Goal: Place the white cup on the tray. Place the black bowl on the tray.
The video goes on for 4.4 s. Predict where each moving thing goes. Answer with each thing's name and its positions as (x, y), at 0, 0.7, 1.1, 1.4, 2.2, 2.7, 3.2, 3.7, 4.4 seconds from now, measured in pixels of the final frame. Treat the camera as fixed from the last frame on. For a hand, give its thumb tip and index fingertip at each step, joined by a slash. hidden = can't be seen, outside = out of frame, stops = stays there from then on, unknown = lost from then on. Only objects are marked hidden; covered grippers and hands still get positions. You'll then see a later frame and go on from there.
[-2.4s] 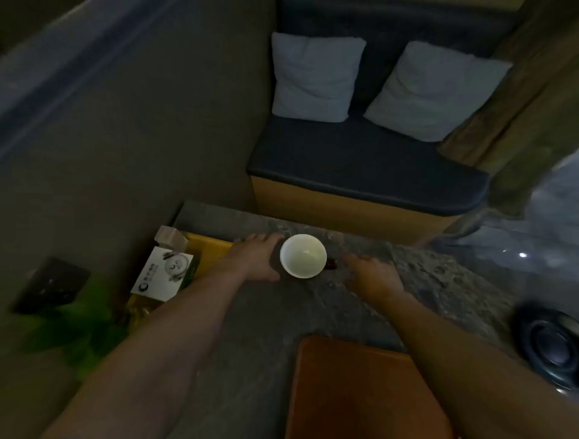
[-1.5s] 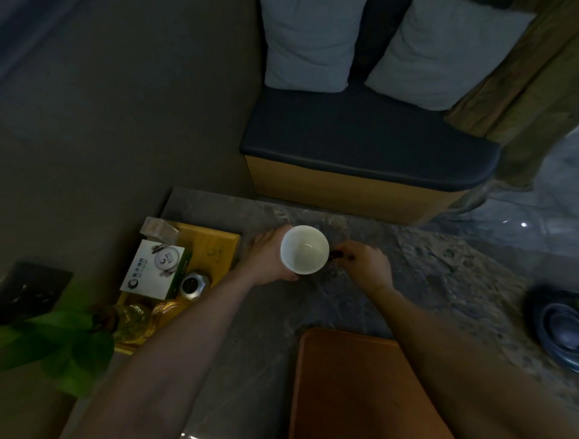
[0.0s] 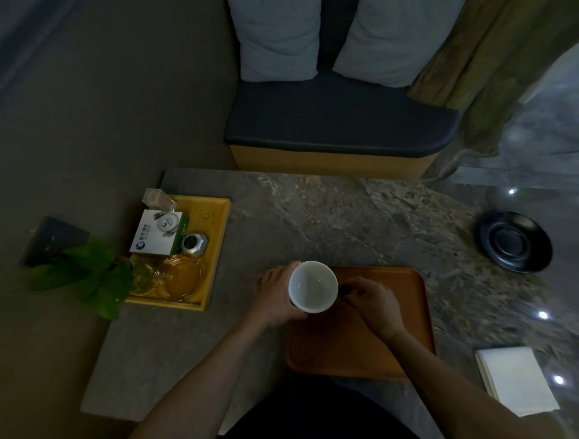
left hand: (313, 315)/(302, 262) (313, 312)/(297, 261) (305, 296)/(296, 256) (295, 306)/(284, 285) (435, 376)/(430, 352) (481, 292)/(468, 278) (482, 250)/(474, 222) (497, 267)/(480, 214) (494, 273)/(477, 219)
right hand: (344, 295)/(341, 284) (345, 299)/(345, 290) (338, 315)/(339, 307) (344, 344)/(341, 326) (555, 356)/(543, 347) outside (554, 265)/(554, 231) (535, 276)/(553, 229) (531, 282)/(548, 234)

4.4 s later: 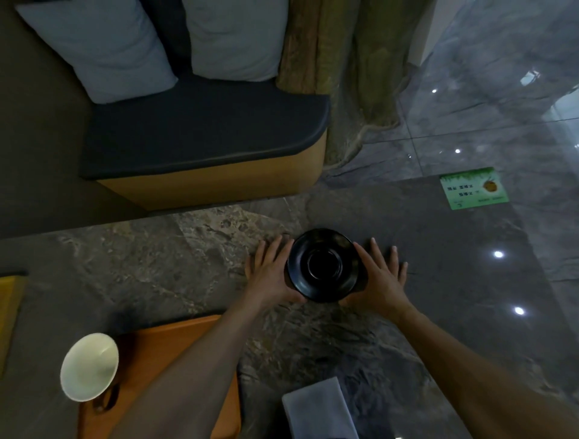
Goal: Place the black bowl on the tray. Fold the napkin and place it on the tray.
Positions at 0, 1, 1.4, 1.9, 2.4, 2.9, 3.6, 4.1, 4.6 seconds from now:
shallow black bowl: (324, 265) (261, 358) (198, 405) (179, 418) (187, 402) (185, 400) (189, 396) stops
left hand: (305, 298)/(290, 239) (252, 412)/(210, 329) outside/(155, 374) outside/(140, 390) outside/(147, 376) outside/(136, 381) outside/(145, 403) outside outside/(282, 424)
right hand: (339, 301)/(356, 242) (283, 408)/(295, 317) outside/(230, 354) outside/(217, 369) outside/(217, 364) (201, 438)/(221, 360) outside/(238, 394) outside/(296, 425) outside/(339, 394)

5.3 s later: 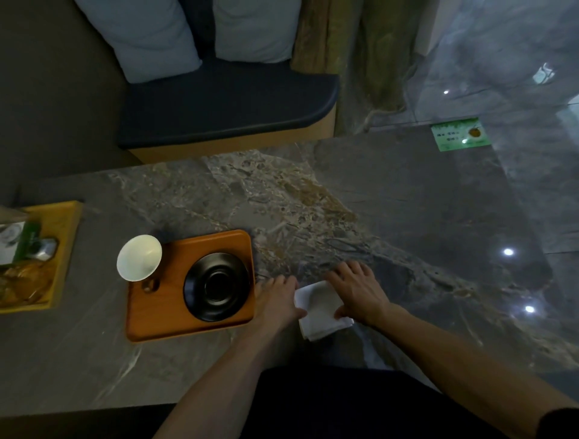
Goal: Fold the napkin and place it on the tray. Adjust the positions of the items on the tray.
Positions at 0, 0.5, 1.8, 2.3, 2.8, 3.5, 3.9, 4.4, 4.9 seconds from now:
white folded napkin: (322, 310) (315, 312) (144, 338) (150, 319) (150, 310) stops
left hand: (306, 309)/(296, 288) (296, 316)/(291, 306) (120, 332)/(121, 322) (136, 327)/(127, 301) (139, 314)/(130, 291) (111, 305)/(113, 276) (118, 277)/(126, 231) (129, 281)/(131, 239) (130, 285)/(121, 237)
right hand: (336, 313)/(326, 277) (333, 308)/(335, 297) (158, 343)/(161, 309) (159, 325)/(168, 297) (157, 312)/(166, 286) (143, 297)/(156, 263) (134, 289)/(150, 241) (145, 286)/(150, 237) (141, 278)/(154, 241)

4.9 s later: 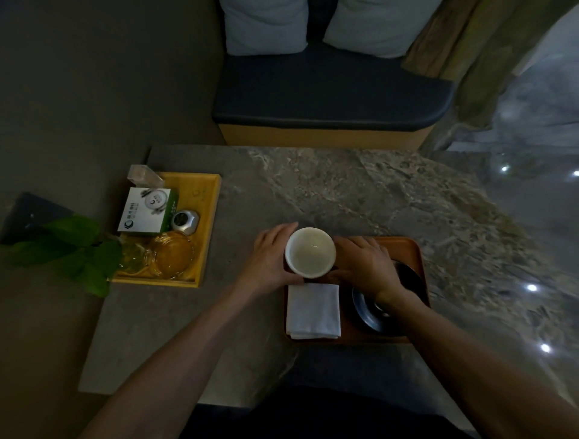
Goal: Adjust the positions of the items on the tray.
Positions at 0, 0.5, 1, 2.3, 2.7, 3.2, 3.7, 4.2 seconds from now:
left hand: (305, 280)/(295, 226) (297, 274)/(299, 224) (307, 281)/(291, 231) (307, 277)/(295, 226) (307, 277)/(294, 226) (308, 277)/(294, 227) (304, 279)/(283, 237) (299, 311)/(283, 276)
right hand: (324, 276)/(332, 236) (338, 273)/(336, 263) (347, 251)/(338, 246) (352, 249)/(341, 245) (351, 251)/(341, 245) (350, 251)/(342, 245) (349, 265)/(352, 250) (339, 318)/(343, 286)

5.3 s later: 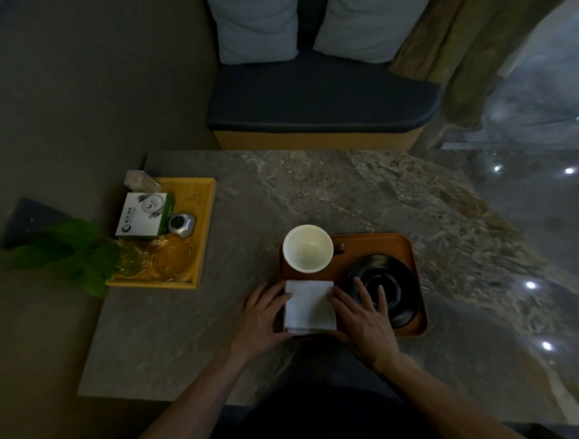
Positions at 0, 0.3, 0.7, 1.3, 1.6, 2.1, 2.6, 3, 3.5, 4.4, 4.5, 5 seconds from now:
white folded napkin: (309, 306) (310, 307) (320, 302) (320, 302) (320, 302) (320, 302) (320, 302) (320, 302) (320, 302) (310, 309) (309, 308) (309, 301)
left hand: (298, 330)/(290, 290) (297, 331)/(290, 291) (324, 337)/(317, 297) (364, 322)/(348, 281) (364, 320)/(349, 280) (361, 313)/(346, 273) (358, 313)/(344, 272) (357, 310)/(344, 270) (334, 320)/(325, 288) (293, 329)/(295, 291) stops
right hand: (327, 331)/(330, 294) (328, 329)/(330, 292) (359, 338)/(356, 300) (408, 332)/(409, 288) (408, 326)/(412, 282) (405, 322)/(409, 278) (402, 319)/(406, 276) (402, 317)/(406, 274) (384, 320)/(394, 280) (327, 332)/(326, 291) (327, 330)/(325, 290) (329, 324)/(324, 285)

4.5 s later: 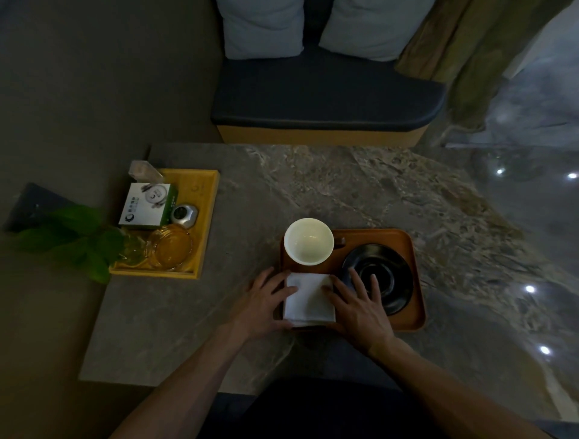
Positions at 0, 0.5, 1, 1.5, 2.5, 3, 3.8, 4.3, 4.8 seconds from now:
right hand: (326, 323)/(325, 283) (328, 317)/(324, 278) (326, 316)/(324, 273) (327, 315)/(325, 273) (326, 307)/(322, 268) (324, 311)/(323, 272) (327, 324)/(323, 281) (325, 320)/(322, 280) (324, 320)/(321, 280)

